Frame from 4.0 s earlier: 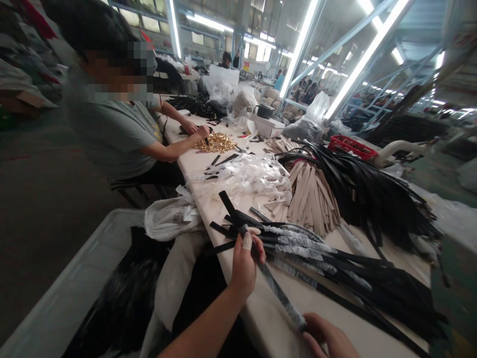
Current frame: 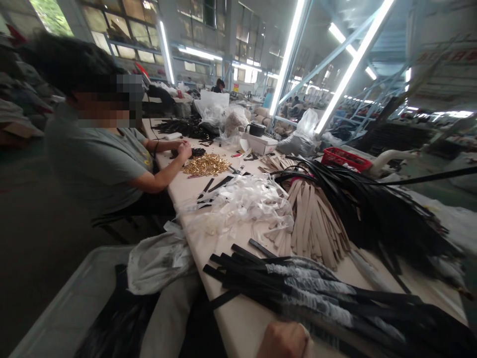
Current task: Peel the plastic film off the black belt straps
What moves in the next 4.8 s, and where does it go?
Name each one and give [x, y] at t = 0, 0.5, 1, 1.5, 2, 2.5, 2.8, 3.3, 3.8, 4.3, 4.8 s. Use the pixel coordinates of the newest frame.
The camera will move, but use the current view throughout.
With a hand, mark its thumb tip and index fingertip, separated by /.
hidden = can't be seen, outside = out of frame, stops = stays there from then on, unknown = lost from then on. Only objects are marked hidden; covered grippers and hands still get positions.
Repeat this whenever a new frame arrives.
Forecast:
black belt strap: hidden hidden hidden [298, 337] [328, 323] [313, 339] [322, 344] [314, 351] [356, 345] outside [309, 356]
clear plastic film sleeve: hidden hidden hidden [246, 194] [263, 234] [278, 291] [280, 286] [275, 296] [273, 300] [276, 292] [286, 294]
left hand: [306, 340]/[304, 347] [300, 355]/[304, 351] [230, 230]/[232, 220] [246, 197]/[249, 190] [271, 236]/[267, 226] [274, 259]/[267, 247] [275, 309]/[268, 312] outside [301, 349]/[292, 350] [296, 310]/[294, 309] [308, 332]/[303, 332]

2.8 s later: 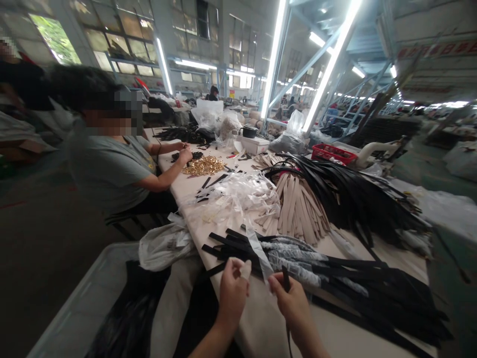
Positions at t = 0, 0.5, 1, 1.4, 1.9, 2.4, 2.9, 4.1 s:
black belt strap: [287, 285] [282, 292] [301, 273] [281, 305] [274, 289] [275, 289] [296, 347] [275, 308]
clear plastic film sleeve: [259, 251] [255, 258] [253, 260] [253, 252] [260, 252] [260, 256] [263, 257] [253, 257]
left hand: [253, 264]/[249, 269] [272, 296]/[271, 307] [271, 288]/[268, 296] [267, 262]/[268, 265] [273, 273]/[274, 279] [272, 278]/[271, 293] [276, 287]/[275, 301] [267, 278]/[273, 283]
right hand: [270, 277]/[269, 286] [269, 288]/[266, 295] [307, 258]/[293, 251] [274, 290]/[269, 300] [269, 282]/[259, 288] [275, 289]/[267, 297] [276, 292]/[265, 308] [277, 317]/[271, 332]

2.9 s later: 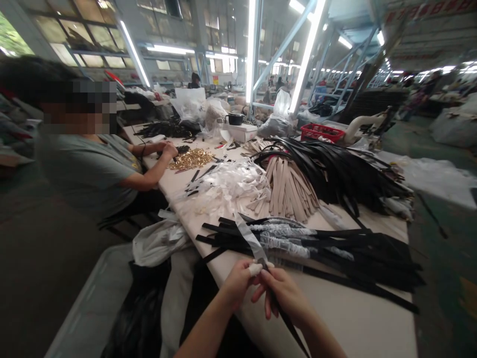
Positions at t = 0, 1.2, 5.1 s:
black belt strap: [283, 313] [265, 283] [258, 282]
clear plastic film sleeve: [251, 240] [242, 241] [252, 261]
left hand: [264, 264]/[264, 277] [255, 258]/[263, 262] [266, 300]/[272, 293]
right hand: [263, 269]/[256, 284] [266, 290]/[263, 304] [251, 221]/[251, 228]

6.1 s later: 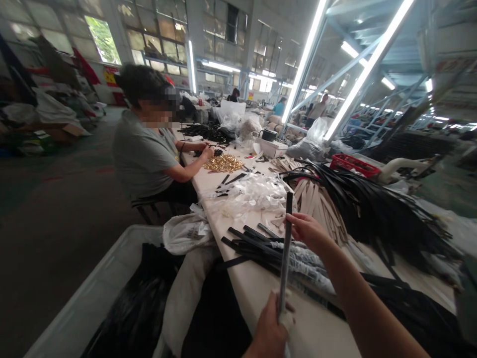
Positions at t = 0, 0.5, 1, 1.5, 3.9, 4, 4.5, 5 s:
black belt strap: [285, 261] [293, 252] [352, 246] [318, 287] hidden hidden hidden hidden
clear plastic film sleeve: [280, 285] [282, 292] [314, 259] [307, 282] [310, 289] stops
black belt strap: hidden hidden hidden hidden hidden [327, 303] [290, 309] [290, 312]
clear plastic film sleeve: hidden hidden hidden hidden hidden hidden [270, 218] [279, 242]
right hand: [284, 218]/[282, 224] [306, 214]/[300, 220] [447, 219]/[437, 219] [377, 237]/[379, 238] unknown

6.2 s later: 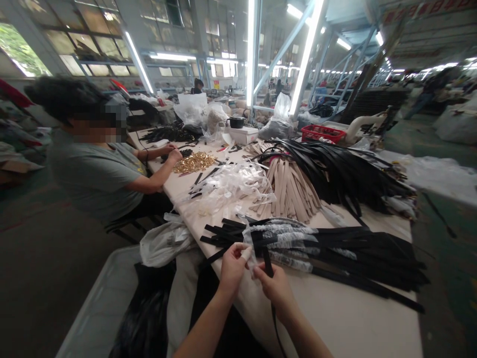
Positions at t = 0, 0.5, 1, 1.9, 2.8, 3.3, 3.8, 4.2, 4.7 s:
black belt strap: [272, 298] [273, 288] [264, 281] [260, 275] [277, 297] [271, 289] [269, 284] [291, 283] [291, 283]
clear plastic film sleeve: [250, 248] [248, 242] [243, 236] [246, 236] [256, 250] [255, 252] [253, 249] [258, 248] [258, 248]
left hand: [252, 249]/[251, 250] [256, 254]/[259, 262] [253, 247]/[254, 251] [254, 252]/[258, 261] [273, 279]/[273, 295] [271, 279]/[281, 293] [271, 286]/[276, 292] [206, 224]/[223, 218] [215, 225]/[227, 226]
right hand: [257, 267]/[256, 274] [257, 264]/[257, 271] [260, 270]/[251, 285] [259, 278]/[254, 292] unknown

